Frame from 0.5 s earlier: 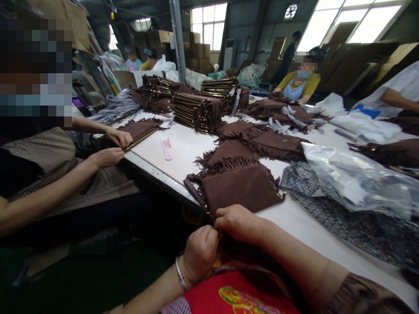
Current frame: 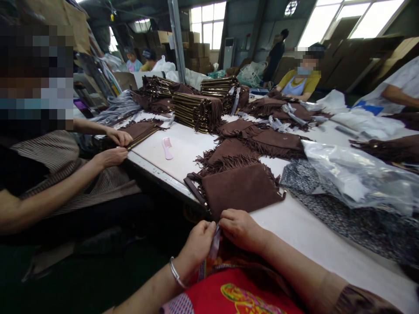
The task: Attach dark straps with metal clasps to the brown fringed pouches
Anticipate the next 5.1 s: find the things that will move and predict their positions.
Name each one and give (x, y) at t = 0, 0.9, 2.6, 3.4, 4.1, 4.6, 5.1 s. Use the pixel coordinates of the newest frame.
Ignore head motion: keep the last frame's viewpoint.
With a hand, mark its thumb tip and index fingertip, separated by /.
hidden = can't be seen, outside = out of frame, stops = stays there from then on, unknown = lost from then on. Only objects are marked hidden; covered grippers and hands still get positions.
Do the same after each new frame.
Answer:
short plastic-wrapped pull strap: (215, 242) hidden hidden hidden hidden (216, 227) (217, 236)

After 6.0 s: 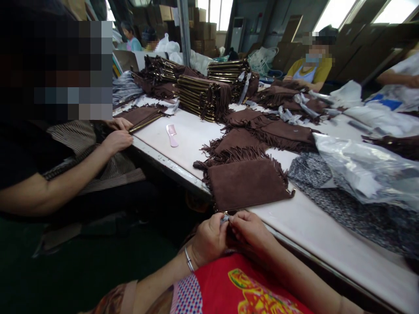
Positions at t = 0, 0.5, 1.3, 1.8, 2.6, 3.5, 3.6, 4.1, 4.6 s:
brown fringed pouch: (247, 184) (247, 186) (248, 189) (251, 190) (253, 196) (254, 198) stops
short plastic-wrapped pull strap: (226, 221) (226, 227) (227, 231) (234, 233) (235, 251) (262, 258) (262, 258) (257, 261) (245, 250)
left hand: (223, 225)/(224, 216) (228, 222)/(226, 232) (229, 229)/(228, 236) (235, 231)/(234, 247) (238, 240)/(236, 244) (247, 248)/(244, 247) (248, 250)/(243, 250) (251, 247)/(246, 253) (248, 244)/(245, 248)
right hand: (229, 218)/(234, 228) (231, 226)/(229, 234) (231, 233)/(227, 233) (228, 232)/(233, 239) (246, 247)/(244, 247) (254, 240)/(250, 246) (254, 240)/(250, 247) (251, 241)/(250, 252) (250, 246)/(247, 253)

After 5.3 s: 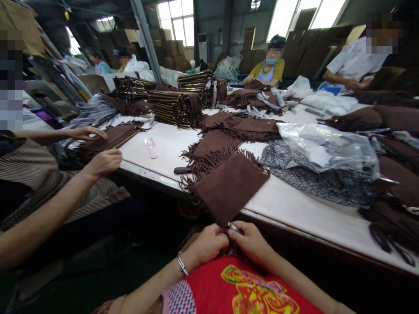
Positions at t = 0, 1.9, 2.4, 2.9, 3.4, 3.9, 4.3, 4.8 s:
brown fringed pouch: (230, 186) (218, 134) (217, 144) stops
dark strap with metal clasp: hidden (253, 191) (250, 194) (230, 195) (233, 189) (233, 197) (233, 193) (234, 188)
short plastic-wrapped pull strap: (234, 230) (243, 169) stops
left hand: (229, 245)/(233, 239) (238, 141)/(229, 141) (234, 184)/(230, 183) (236, 178)/(237, 179) (239, 179)/(237, 181) stops
right hand: (229, 231)/(228, 235) (258, 204)/(243, 197) (253, 195)/(249, 207) unknown

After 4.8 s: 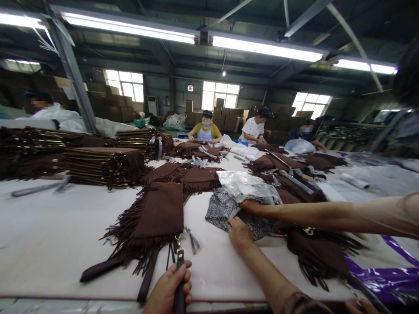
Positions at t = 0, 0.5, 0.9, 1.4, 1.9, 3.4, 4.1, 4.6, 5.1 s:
dark strap with metal clasp: (179, 283) (179, 285) (179, 286) (179, 295) (179, 299) (174, 297) (174, 283) (173, 275) (174, 296)
translucent plastic sleeve: hidden hidden (235, 221) (235, 220) (235, 223) (199, 280) (197, 284) (195, 287) (193, 293)
left hand: (188, 265)/(188, 265) (188, 266)/(188, 264) (188, 265)/(188, 265) (187, 267)/(188, 267) (187, 270)/(187, 269) (185, 271)/(183, 279) unknown
right hand: (230, 224)/(228, 224) (234, 229)/(231, 232) (239, 228)/(233, 224) (232, 229)/(234, 231) (237, 223)/(236, 229) (229, 255)/(229, 260) unknown

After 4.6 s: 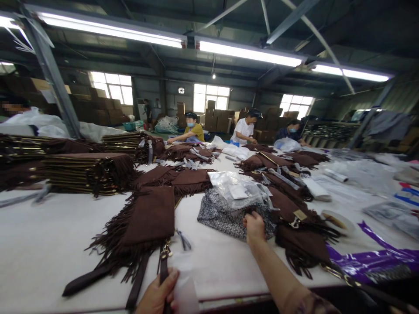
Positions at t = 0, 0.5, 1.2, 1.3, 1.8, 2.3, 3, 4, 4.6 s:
dark strap with metal clasp: (164, 277) (165, 298) (166, 275) (168, 274) (173, 279) (177, 283) (178, 283) (187, 286) (188, 289)
translucent plastic sleeve: (186, 288) (184, 293) outside outside outside outside outside outside (200, 312)
left hand: (178, 266)/(176, 276) (179, 278)/(176, 286) (168, 274)/(171, 274) (172, 273)/(174, 272) (176, 279)/(179, 280) (186, 288)/(186, 291) (181, 279)/(179, 285) (174, 256)/(175, 256) (175, 256)/(177, 256)

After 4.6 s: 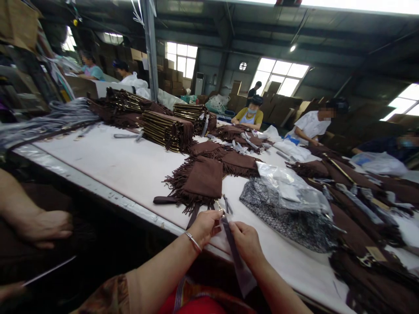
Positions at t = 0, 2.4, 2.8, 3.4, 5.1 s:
dark strap with metal clasp: (231, 240) (212, 237) (209, 240) (209, 236) hidden
translucent plastic sleeve: (240, 260) (212, 242) (209, 240) (209, 238) hidden
left hand: (224, 213)/(224, 214) (223, 226)/(220, 229) (211, 221)/(216, 234) (214, 228)/(216, 238) unknown
right hand: (230, 221)/(229, 235) (217, 201)/(218, 202) unknown

